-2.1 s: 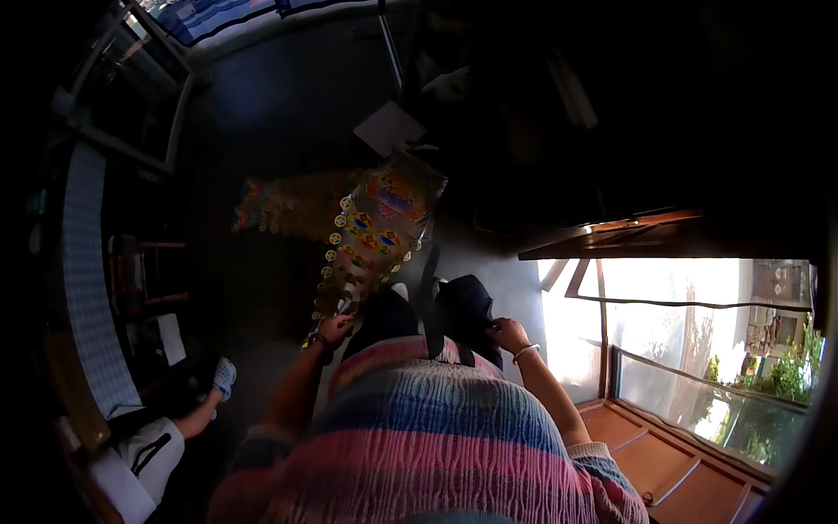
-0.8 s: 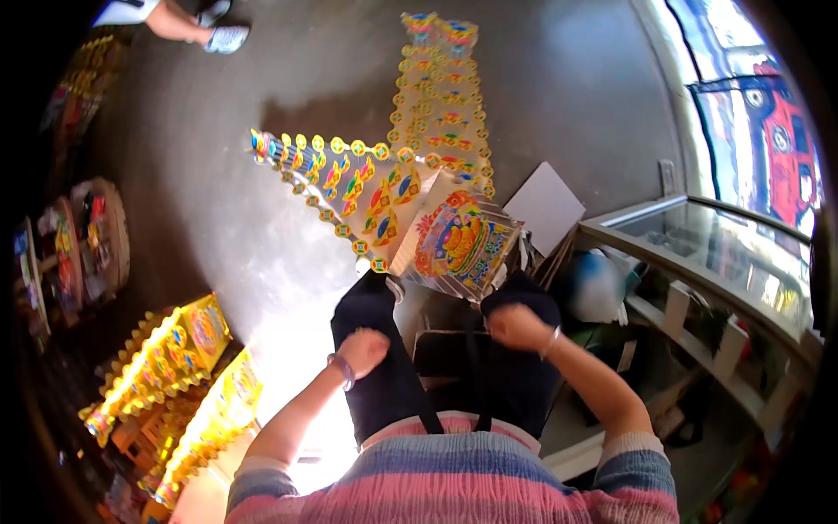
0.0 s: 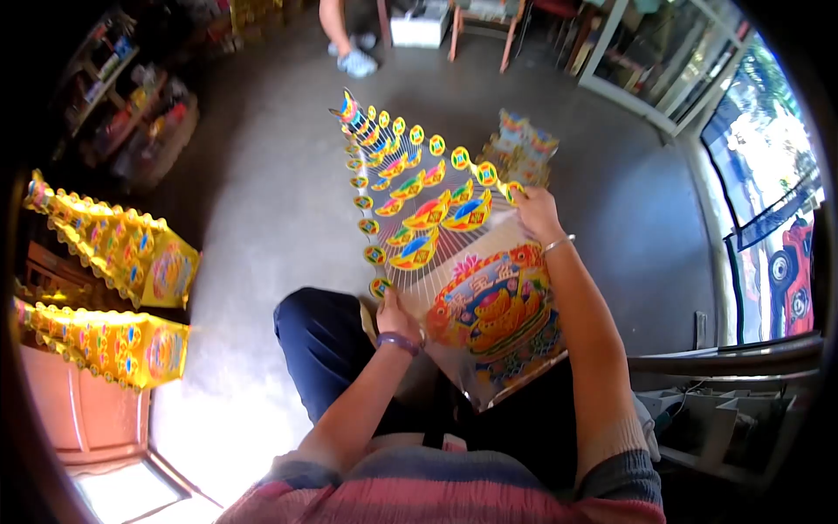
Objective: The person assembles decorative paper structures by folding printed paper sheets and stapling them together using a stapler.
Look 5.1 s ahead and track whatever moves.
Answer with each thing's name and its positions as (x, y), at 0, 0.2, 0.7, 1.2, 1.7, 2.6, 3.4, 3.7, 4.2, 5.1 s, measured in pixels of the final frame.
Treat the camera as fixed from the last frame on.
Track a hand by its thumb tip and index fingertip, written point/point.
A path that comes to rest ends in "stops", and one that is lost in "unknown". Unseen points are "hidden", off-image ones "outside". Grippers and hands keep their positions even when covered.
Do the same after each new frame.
silver printed paper tower: (445, 249) (438, 208) (481, 210) (439, 241) (470, 271) (480, 270) (462, 246) (446, 256) (448, 245) (462, 257)
left hand: (384, 291)/(393, 286) (348, 287)/(360, 284) (373, 331)/(369, 301) (478, 291)/(473, 266) (393, 328)/(389, 311) (385, 364)/(382, 353) (411, 380)/(419, 377) (402, 396)/(407, 390) (408, 383)/(410, 379) (434, 386)/(442, 384)
right hand: (512, 190)/(521, 202) (541, 209)/(543, 225) (585, 292)/(575, 288) (513, 292)/(510, 297) (548, 298)/(548, 297) (456, 386)/(456, 382) (493, 385)/(493, 375) (431, 392)/(438, 379) (436, 373)/(439, 370) (461, 398)/(463, 394)

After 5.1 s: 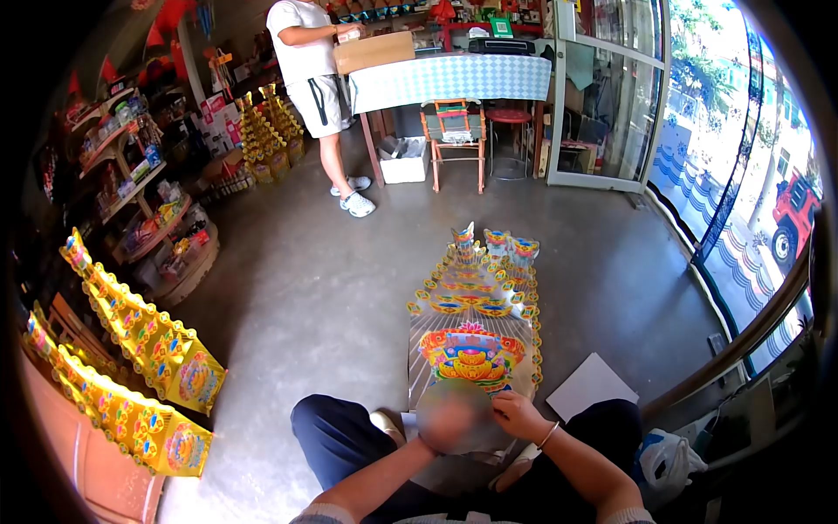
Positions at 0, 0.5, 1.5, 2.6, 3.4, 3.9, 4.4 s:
silver printed paper tower: (471, 327) (468, 326) (450, 340) (468, 346) (475, 337) (504, 353) (499, 344)
white and metal stapler: hidden hidden hidden hidden (563, 395) (604, 460) (584, 432)
left hand: (466, 417)/(473, 413) (465, 415)/(472, 412) (468, 419)/(471, 405) (463, 414)/(467, 409) (496, 415)/(500, 403) (489, 431)/(496, 420) (484, 432)/(496, 421)
right hand: (492, 415)/(493, 412) (495, 417)/(494, 411) (488, 421)/(483, 417) (509, 418)/(510, 414) (515, 417)/(518, 413) (626, 432)/(620, 435) (583, 447)/(590, 445)

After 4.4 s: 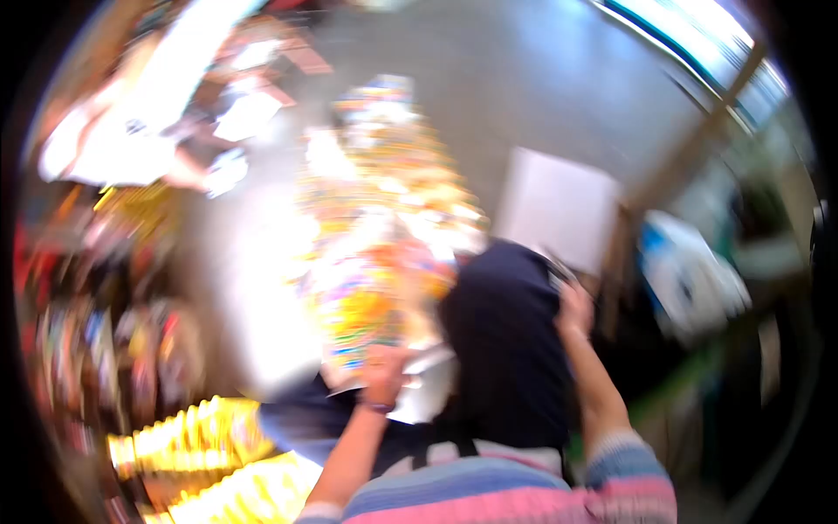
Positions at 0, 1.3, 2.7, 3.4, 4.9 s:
silver printed paper tower: (356, 262) (311, 297) (318, 310) (320, 288) (314, 297)
white and metal stapler: (560, 271) (469, 375) hidden (475, 365) (468, 369)
left hand: (405, 368)/(406, 353) (391, 369)/(391, 363) (391, 390)/(387, 380) (403, 387)/(394, 377) (394, 380)/(390, 366)
right hand: (562, 301)/(572, 292) (424, 409)/(442, 407) (434, 401)/(445, 419) (449, 392)/(461, 397) (442, 389)/(446, 409)

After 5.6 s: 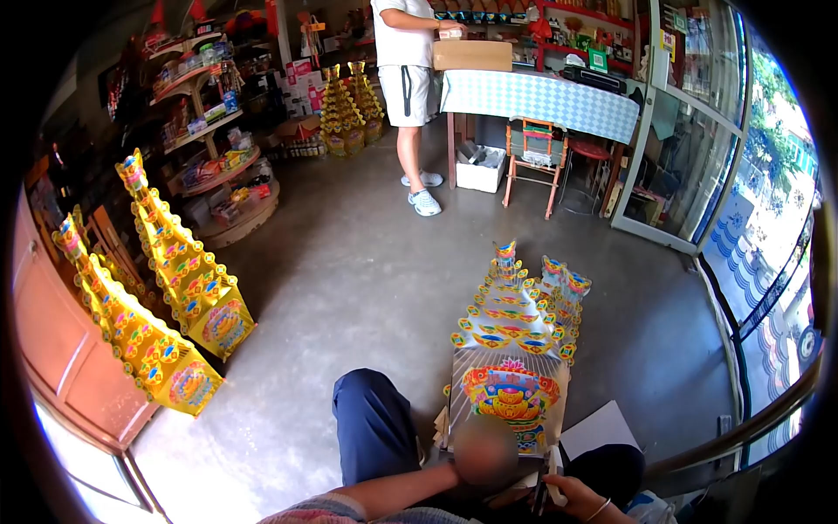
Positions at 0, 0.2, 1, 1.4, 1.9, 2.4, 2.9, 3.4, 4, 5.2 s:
white and metal stapler: (551, 479) (553, 480) (554, 476) (545, 470) (534, 467) (536, 470) (537, 474) (537, 478) stops
right hand: (548, 479)/(538, 492) (549, 478)/(539, 491) (547, 477)/(537, 492) (541, 480)/(532, 495) (529, 485)/(524, 495) (525, 487)/(518, 495) (528, 487)/(524, 497) (525, 489)/(521, 494) stops

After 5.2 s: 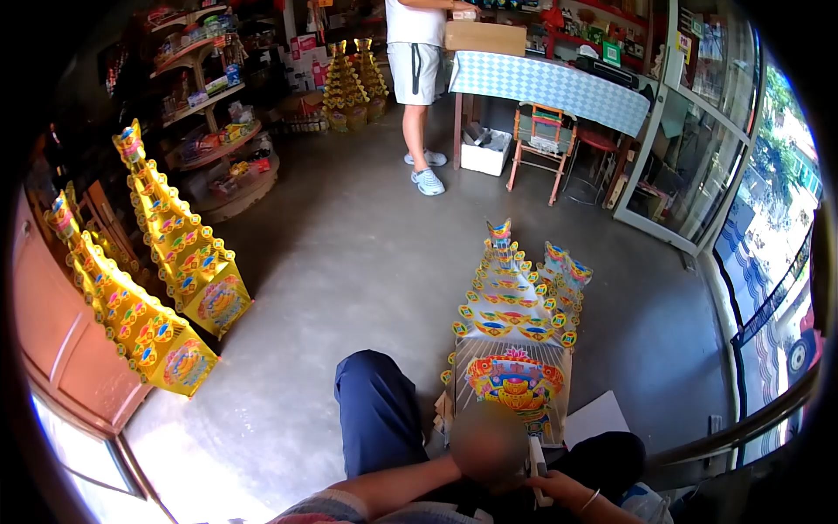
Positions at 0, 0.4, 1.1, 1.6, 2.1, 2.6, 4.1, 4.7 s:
white and metal stapler: (538, 472) (538, 468) (533, 465) (529, 465) (534, 460) (504, 475) hidden (494, 478)
left hand: (504, 457)/(513, 442) (503, 448)/(508, 436) (510, 450)/(516, 433) (511, 449)/(513, 436) (468, 445)/(480, 434) (464, 443)/(475, 437) (461, 338)/(452, 335) (457, 333)/(456, 340)
right hand: (527, 481)/(525, 487) (525, 478)/(524, 481) (520, 467)/(522, 475) (516, 466)/(518, 474) (526, 465)/(530, 472) (487, 465)/(489, 474) (482, 489)/(479, 491) (485, 490)/(486, 497)

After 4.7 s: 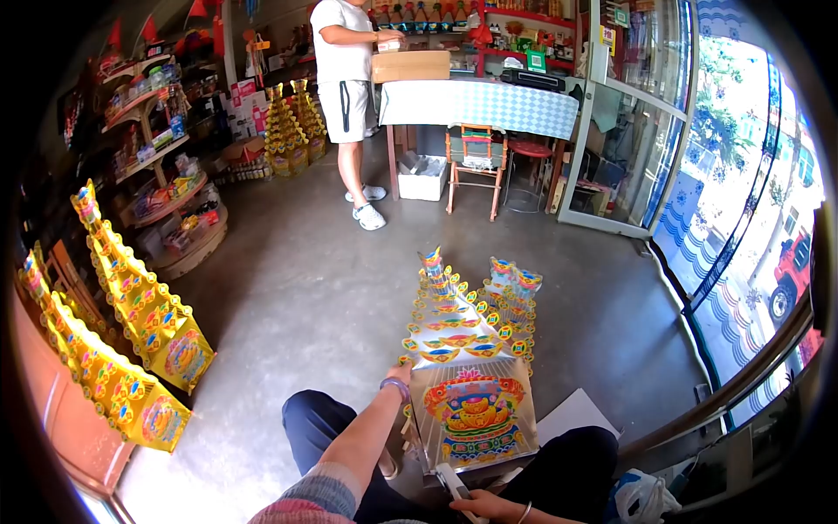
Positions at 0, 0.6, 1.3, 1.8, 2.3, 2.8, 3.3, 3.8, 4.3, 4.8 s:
silver printed paper tower: (467, 369) (465, 348) (445, 350) (481, 360) (496, 356) (491, 355) (492, 358) (493, 358) (495, 349) (491, 325)
white and metal stapler: (458, 493) (464, 478) (582, 391) (565, 394) (620, 369) hidden hidden hidden hidden hidden
left hand: (406, 360)/(407, 368) (426, 310)/(422, 316) (520, 424)/(522, 413) (426, 415)/(436, 405) (423, 405)/(430, 392) (416, 376)/(418, 368) (422, 333)/(428, 322) (447, 322)/(443, 323) (451, 304)/(448, 306) (426, 275)/(425, 276)
right hand: (451, 505)/(456, 512) (457, 490)/(459, 496) (586, 388)/(575, 391) (566, 390)/(557, 394) (616, 369)/(609, 377) (575, 434)/(580, 438) (576, 387)/(578, 395) (540, 363)/(542, 375) (553, 351)/(550, 360) (563, 314)/(561, 320)

